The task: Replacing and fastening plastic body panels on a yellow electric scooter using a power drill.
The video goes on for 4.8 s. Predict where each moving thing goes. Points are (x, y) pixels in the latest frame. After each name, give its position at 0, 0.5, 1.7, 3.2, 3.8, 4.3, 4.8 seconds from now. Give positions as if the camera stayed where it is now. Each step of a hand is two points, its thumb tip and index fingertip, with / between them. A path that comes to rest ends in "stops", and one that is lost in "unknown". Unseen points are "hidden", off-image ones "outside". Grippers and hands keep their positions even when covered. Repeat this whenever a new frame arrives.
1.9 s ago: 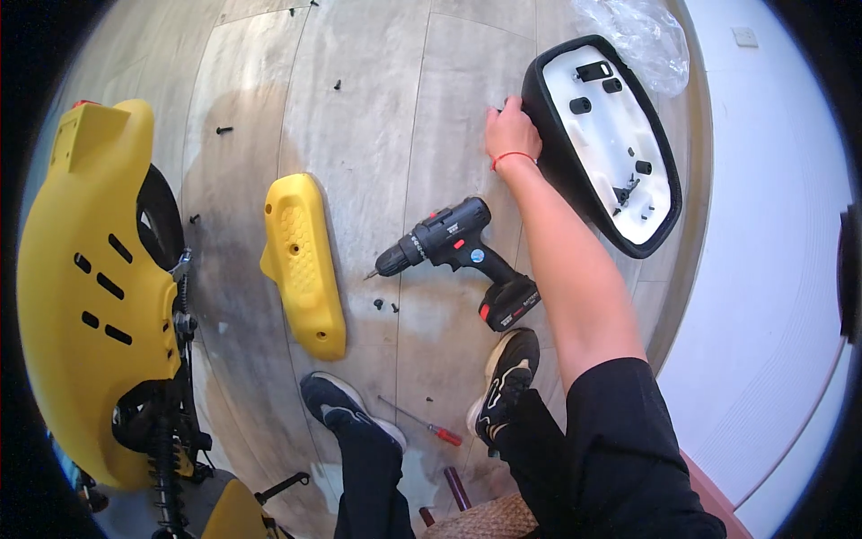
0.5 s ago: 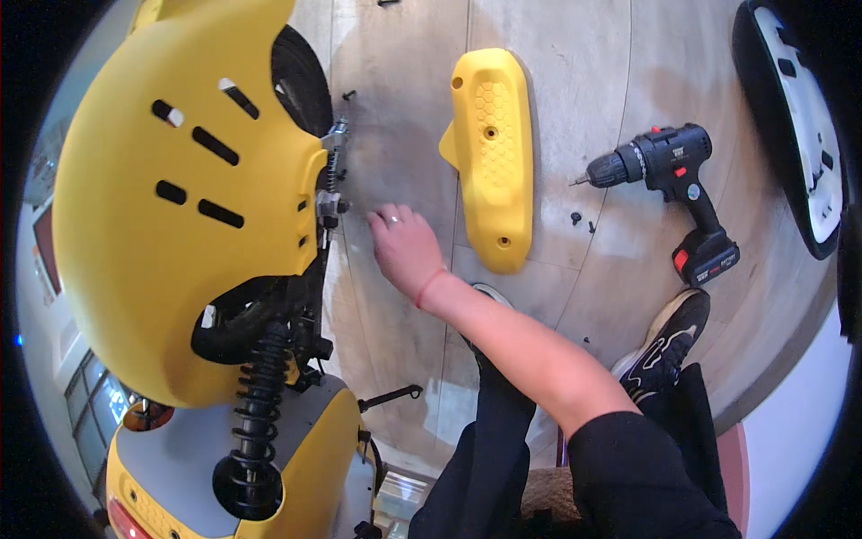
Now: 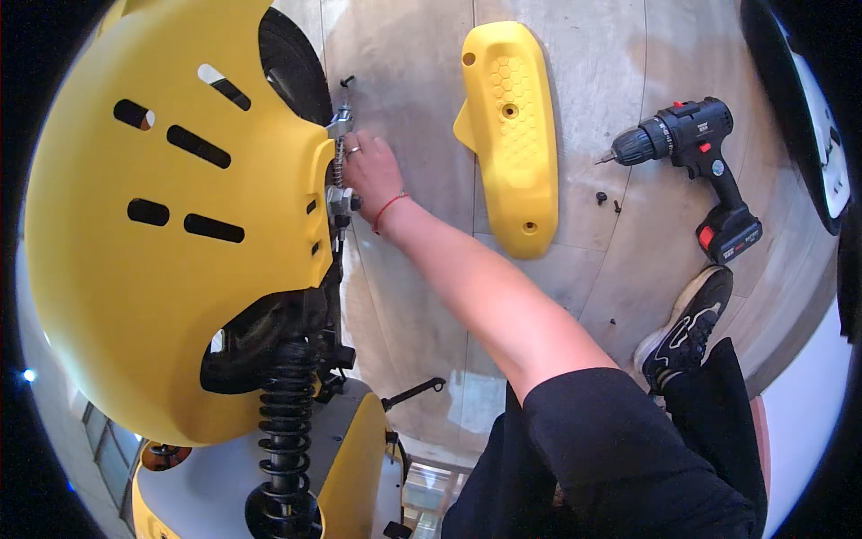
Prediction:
short black bolt: (358, 166) (375, 170) (318, 246) (312, 246) (313, 245) (322, 242) hidden
right hand: (344, 165)/(344, 161) (375, 180)/(378, 170) (337, 260)/(341, 238) (342, 261)/(340, 245) (331, 258)/(342, 243) (328, 252)/(352, 244) (327, 250)/(350, 248)

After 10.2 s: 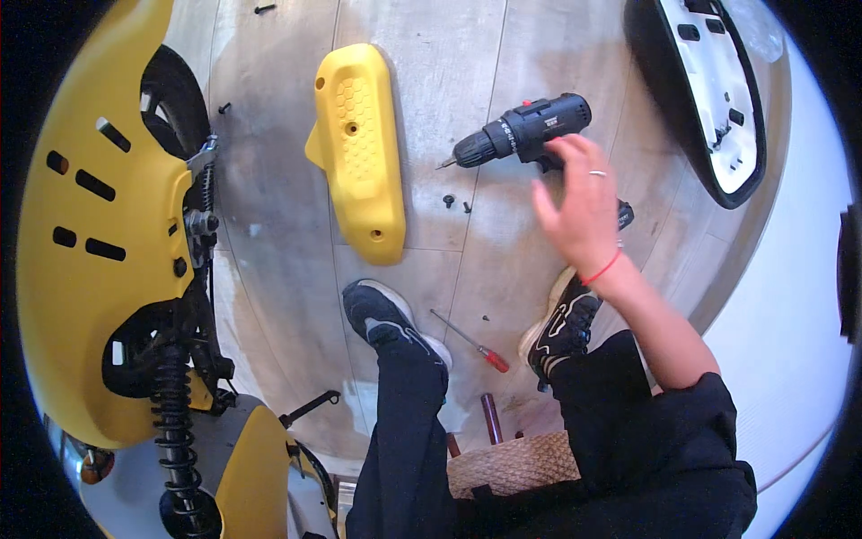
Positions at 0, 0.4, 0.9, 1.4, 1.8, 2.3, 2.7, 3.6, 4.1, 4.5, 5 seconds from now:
black cordless power drill: (547, 140) (541, 139) (456, 213) (349, 292) (354, 281) (356, 283) (352, 284) (347, 272) (352, 277) (361, 282) (506, 202)
right hand: (541, 182)/(556, 147) (562, 186)/(566, 156) (475, 276)/(477, 272) (354, 336)/(335, 324) (352, 327)/(374, 341) (351, 331)/(370, 343) (347, 330)/(368, 343) (348, 321)/(332, 304) (357, 329)/(346, 314) (359, 327)/(347, 296) (492, 235)/(470, 206)

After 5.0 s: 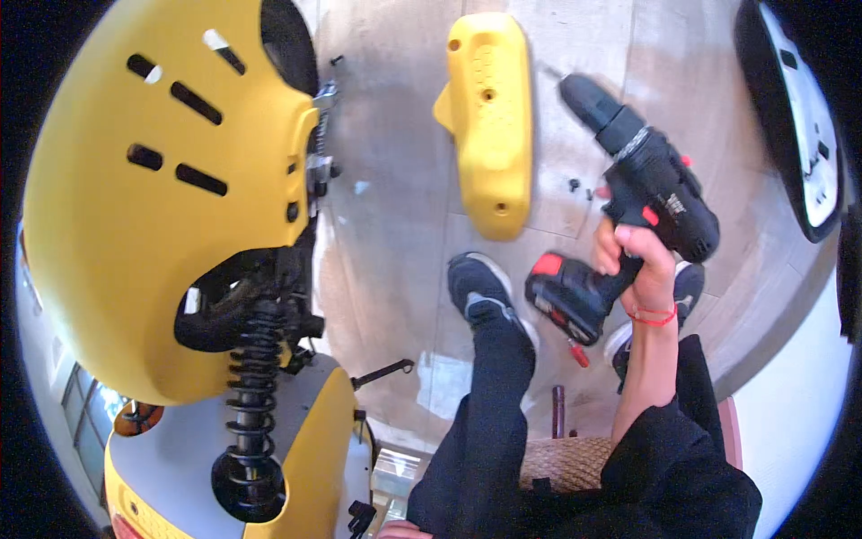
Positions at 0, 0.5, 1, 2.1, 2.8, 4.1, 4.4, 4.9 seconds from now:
black cordless power drill: (641, 199) (668, 104) (652, 106) stops
yellow honeycomb-textured side cover: (489, 124) (489, 124) (489, 124) (336, 215) (318, 219) (323, 220) (322, 215) (317, 214)
left hand: outside outside (414, 500)/(424, 464) (380, 379)/(391, 350) (400, 376)/(394, 355) (419, 374)/(424, 357) stops
right hand: (617, 229)/(594, 196) (663, 132)/(692, 101) (641, 139)/(673, 101) (333, 330)/(373, 201) (307, 345)/(343, 202) (318, 331)/(353, 207) (320, 330)/(348, 207) (316, 257)/(358, 145)

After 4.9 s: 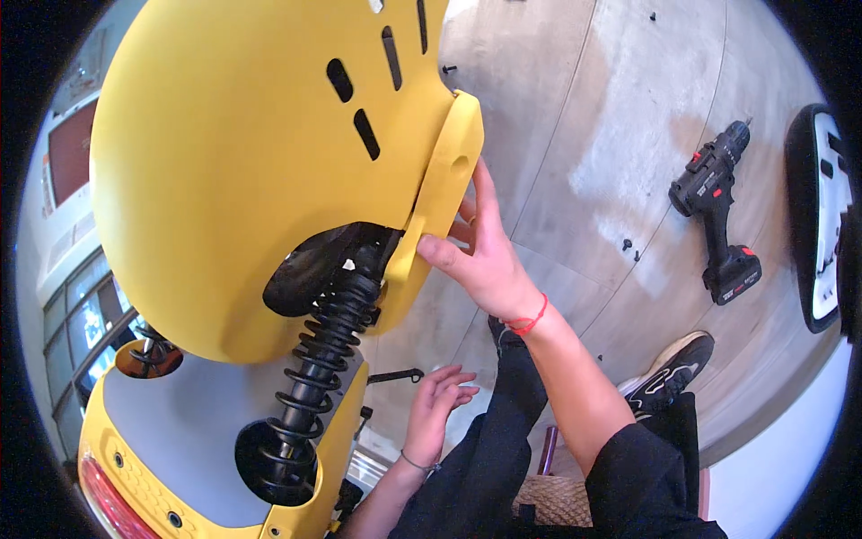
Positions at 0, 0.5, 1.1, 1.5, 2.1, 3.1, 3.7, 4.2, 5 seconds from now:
yellow honeycomb-textured side cover: (434, 205) (437, 204) (432, 206) (426, 201) (399, 205) (413, 195) (413, 197) (414, 192) (419, 192)
left hand: (455, 385)/(458, 366) (462, 386)/(466, 367) (430, 386)/(421, 356) (439, 286)/(457, 266) (375, 271)/(412, 232) (387, 261)/(438, 198) (382, 263)/(431, 199) (382, 261)/(434, 196) (390, 263)/(442, 198)
right hand: (423, 244)/(474, 154) (414, 250)/(463, 156) (412, 241)/(465, 146) (398, 224)/(461, 142) (398, 227)/(454, 153) (618, 252)/(631, 240) (607, 249)/(615, 237) (612, 290)/(633, 284) (574, 370)/(585, 369)

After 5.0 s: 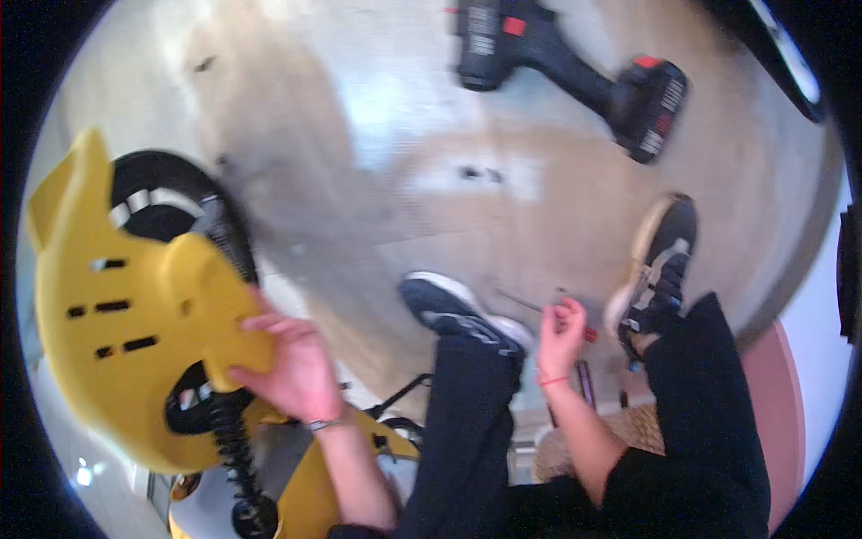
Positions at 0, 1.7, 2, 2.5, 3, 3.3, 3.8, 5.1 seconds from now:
long black bolt: (205, 63) (339, 282) (256, 320) (242, 318) (240, 328) stops
left hand: (230, 376)/(255, 287) (240, 386)/(256, 299) (245, 383)/(259, 303) (252, 385)/(266, 305) (253, 386)/(263, 305) (251, 388)/(260, 307) (253, 389)/(261, 309) (252, 397)/(256, 319)
right hand: (546, 311)/(560, 302) (349, 281)/(334, 269) (264, 334)/(254, 319) (255, 328)/(253, 310) (254, 345)/(254, 326) stops

